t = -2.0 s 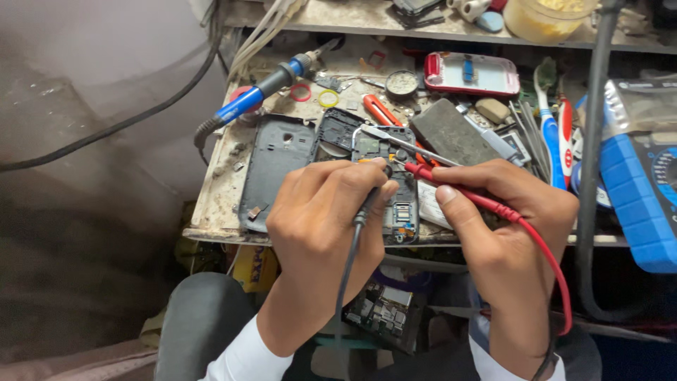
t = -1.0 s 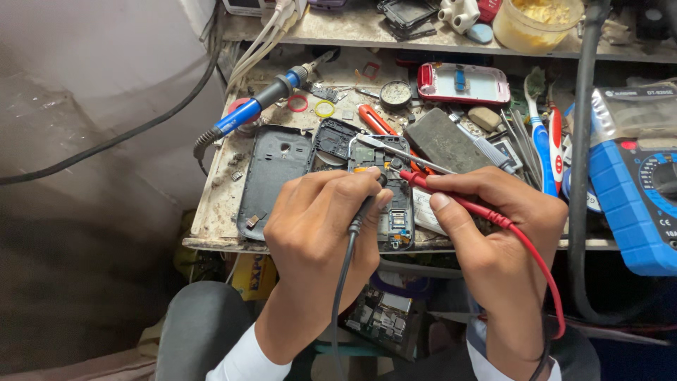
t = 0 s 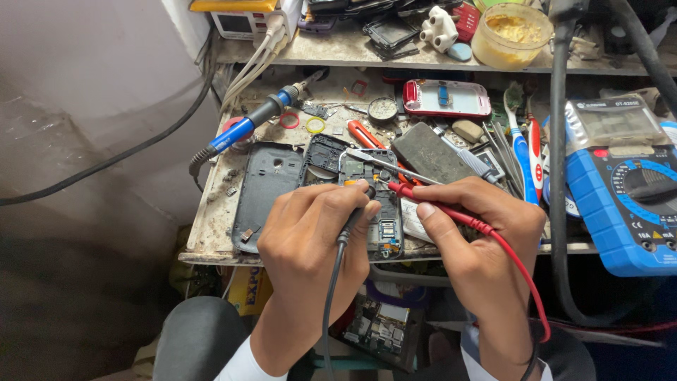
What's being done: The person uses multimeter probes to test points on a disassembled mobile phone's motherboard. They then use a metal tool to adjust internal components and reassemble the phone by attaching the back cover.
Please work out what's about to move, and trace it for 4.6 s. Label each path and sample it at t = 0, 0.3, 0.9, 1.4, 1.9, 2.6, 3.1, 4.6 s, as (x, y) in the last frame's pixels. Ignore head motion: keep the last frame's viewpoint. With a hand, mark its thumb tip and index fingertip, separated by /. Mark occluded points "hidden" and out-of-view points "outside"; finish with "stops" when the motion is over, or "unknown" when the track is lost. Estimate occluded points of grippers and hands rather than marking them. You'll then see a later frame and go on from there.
red multimeter probe: (441, 207) (442, 209) (479, 217) (487, 225) (477, 226) (473, 230) (473, 230) (501, 204)
black multimeter probe: (353, 217) (353, 218) (347, 244) (340, 248) (336, 249) (336, 249) stops
left hand: (373, 201)/(362, 193) (373, 201)/(362, 193) (380, 228)/(355, 220) (372, 229)/(353, 228) (366, 229)/(350, 227) stops
right hand: (426, 206)/(417, 187) (425, 207)/(419, 188) (467, 224)/(466, 196) (480, 232)/(466, 216) (469, 237)/(452, 216) (460, 240)/(445, 217) (462, 240)/(447, 217) (481, 217)/(487, 199)

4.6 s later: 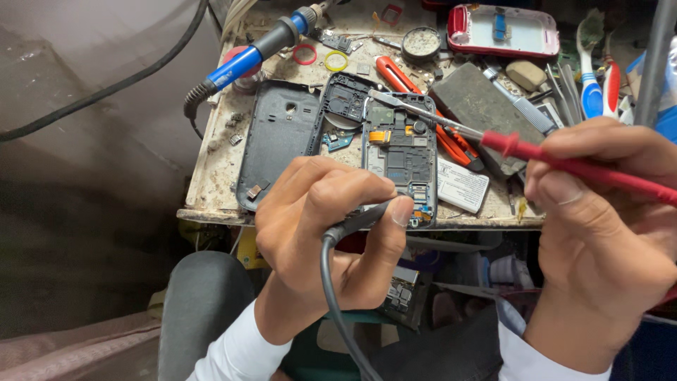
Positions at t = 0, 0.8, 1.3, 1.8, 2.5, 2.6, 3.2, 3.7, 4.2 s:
red multimeter probe: (580, 167) (549, 161) (540, 164) (543, 163) (542, 166) (542, 166) (540, 167) (538, 168) (535, 168)
right hand: (549, 183)/(559, 160) (515, 172)/(502, 164) (502, 171)/(492, 165) (506, 171)/(493, 166) (503, 170)/(497, 166) (502, 170)/(496, 167) (499, 171)/(494, 167) (499, 171)/(489, 165) (496, 171)/(488, 166)

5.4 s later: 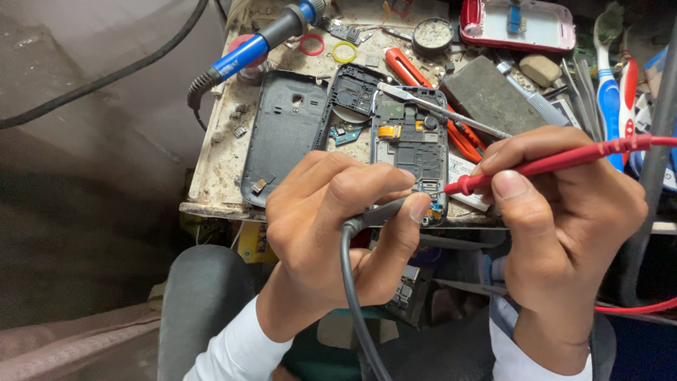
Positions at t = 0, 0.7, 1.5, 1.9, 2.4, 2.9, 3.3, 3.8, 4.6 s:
left hand: (420, 192)/(397, 179) (420, 191)/(399, 185) (421, 190)/(398, 186) (425, 192)/(401, 192) (424, 197)/(402, 197) stops
right hand: (506, 167)/(497, 157) (506, 177)/(493, 166) (504, 174)/(488, 170) (506, 175)/(491, 171) (508, 182)/(493, 173) (506, 183)/(491, 172) (510, 181)/(494, 173) (509, 179)/(494, 172) (504, 180)/(491, 171)

